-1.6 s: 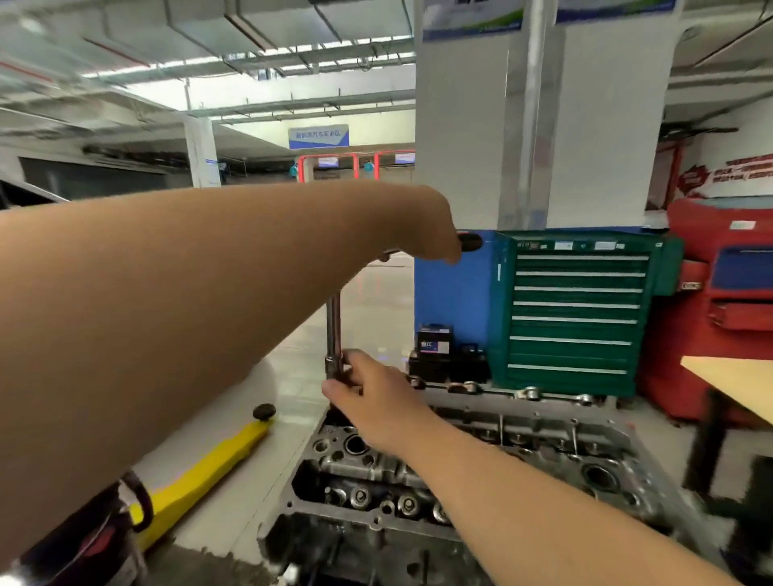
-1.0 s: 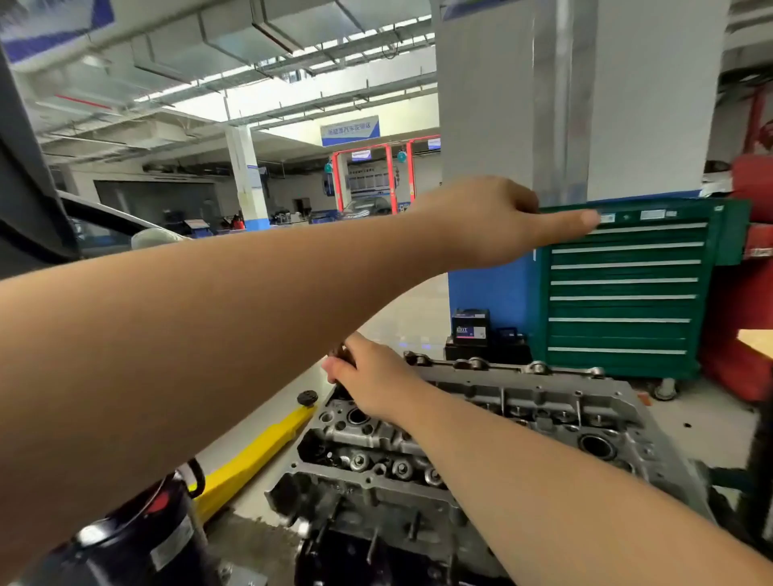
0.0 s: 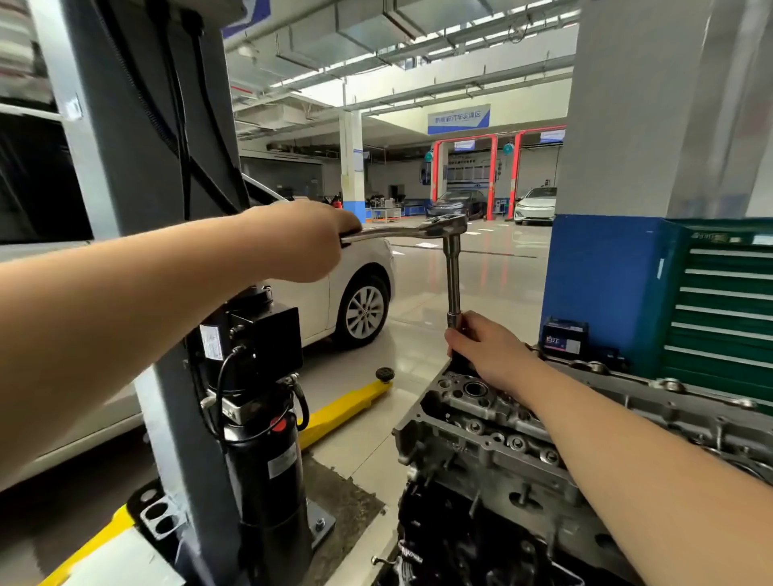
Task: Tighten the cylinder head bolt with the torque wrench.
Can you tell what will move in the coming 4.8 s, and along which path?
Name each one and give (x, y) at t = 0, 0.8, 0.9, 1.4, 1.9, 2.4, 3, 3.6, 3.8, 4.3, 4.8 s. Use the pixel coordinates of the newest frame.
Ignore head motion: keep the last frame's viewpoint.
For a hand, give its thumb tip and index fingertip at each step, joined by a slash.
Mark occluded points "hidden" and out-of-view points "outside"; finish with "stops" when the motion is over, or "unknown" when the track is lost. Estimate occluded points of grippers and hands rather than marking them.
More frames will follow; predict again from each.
ratchet torque wrench with socket extension: (420, 231) (429, 248) (437, 247) (424, 223) (425, 241) (420, 228) (415, 233) (426, 224) (435, 221) (423, 239) (456, 242)
left hand: (313, 241)/(362, 233) (405, 323)/(395, 291) (411, 306)/(404, 283) (355, 239)/(368, 205) (369, 304)/(364, 271) (339, 251)/(343, 212) (336, 259)/(320, 246) (351, 235)/(332, 230) (393, 233)/(374, 223) (404, 257)/(391, 234) (494, 215)/(444, 231)
right hand: (447, 328)/(446, 333) (452, 321)/(443, 319) (452, 323)/(446, 324) (447, 346)/(449, 327) (448, 332)/(443, 328) (445, 348)/(444, 328) (450, 332)/(444, 326) (466, 312)/(449, 326) (465, 314)/(457, 323) (448, 324)/(443, 321) (442, 330)/(443, 314)

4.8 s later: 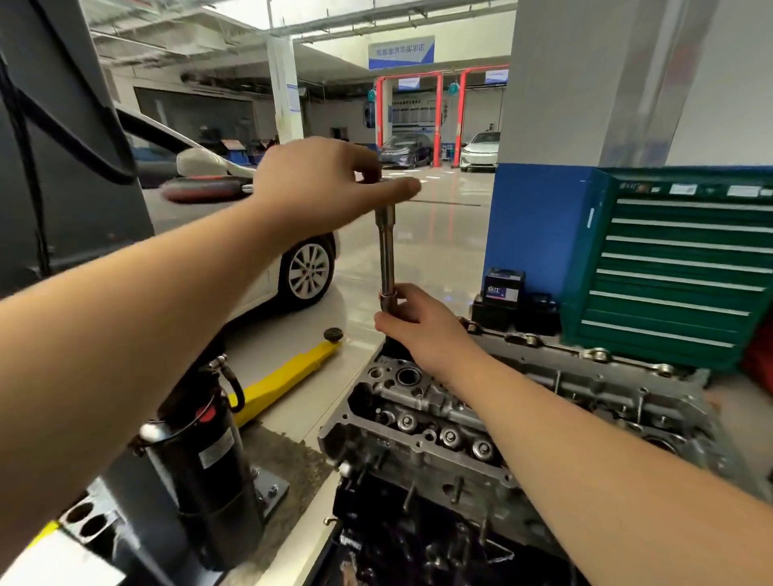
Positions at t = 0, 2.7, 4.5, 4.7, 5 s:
ratchet torque wrench with socket extension: (382, 213) (403, 352) (398, 225) (357, 220) (316, 211)
left hand: (422, 180)/(368, 197) (554, 314)/(455, 319) (701, 328)/(582, 350) (343, 339)/(390, 327) (138, 238)/(128, 209)
right hand: (371, 314)/(372, 296) (373, 322)/(373, 318) unknown

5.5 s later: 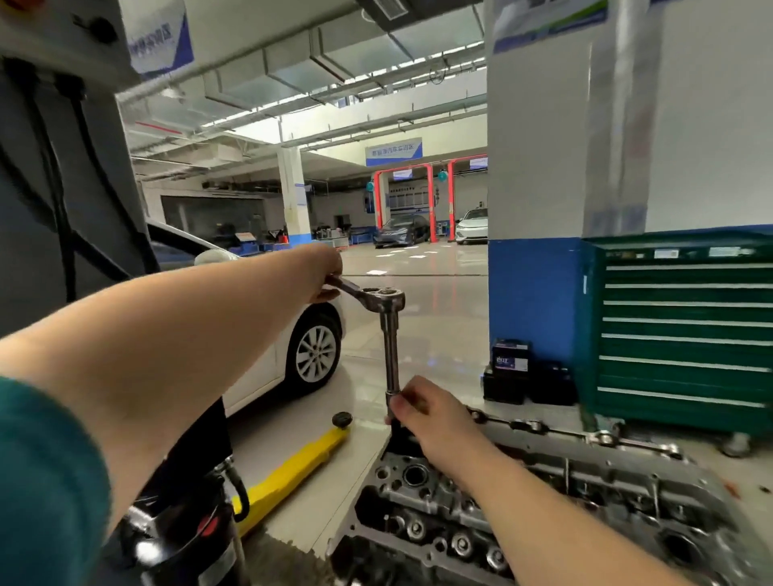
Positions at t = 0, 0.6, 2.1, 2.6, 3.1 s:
ratchet torque wrench with socket extension: (368, 298) (392, 376) (369, 299) (383, 360) (361, 331)
left hand: (340, 279)/(335, 283) (613, 297)/(572, 291) (356, 261)/(334, 278) unknown
right hand: (391, 394)/(394, 406) (375, 406)/(384, 414) (401, 385)/(397, 408) (387, 396)/(379, 401) (374, 427)/(372, 425)

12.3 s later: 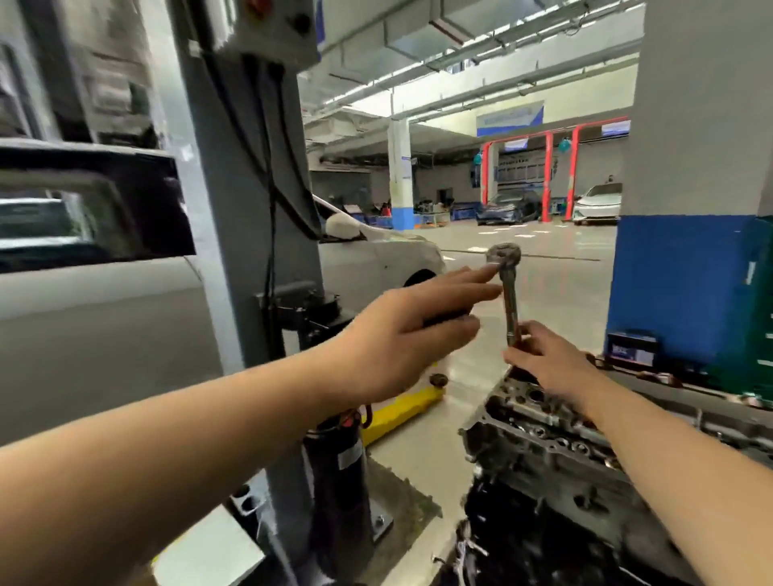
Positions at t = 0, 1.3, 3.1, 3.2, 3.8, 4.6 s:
ratchet torque wrench with socket extension: (501, 266) (577, 251) hidden hidden (606, 266) (674, 213)
left hand: (474, 323)/(500, 291) outside/(771, 316) unknown

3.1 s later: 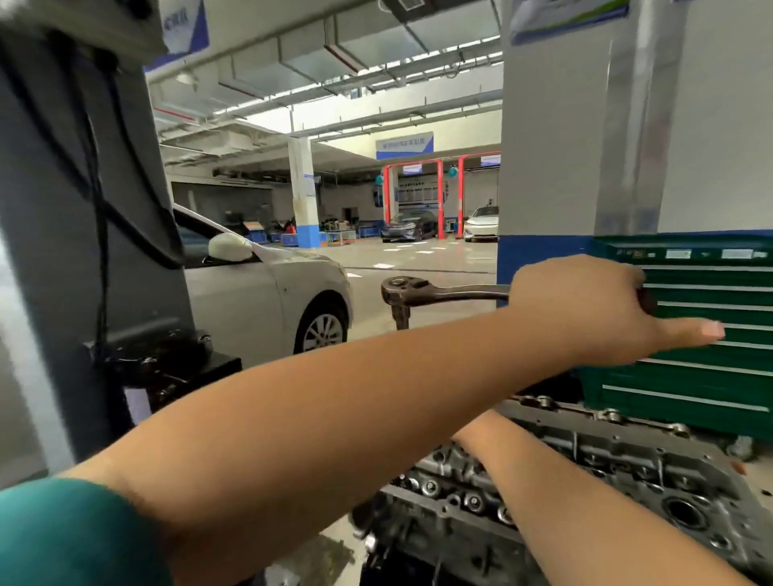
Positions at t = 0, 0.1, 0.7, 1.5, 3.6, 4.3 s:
ratchet torque wrench with socket extension: hidden hidden (486, 296) (539, 246) (543, 287) (574, 295)

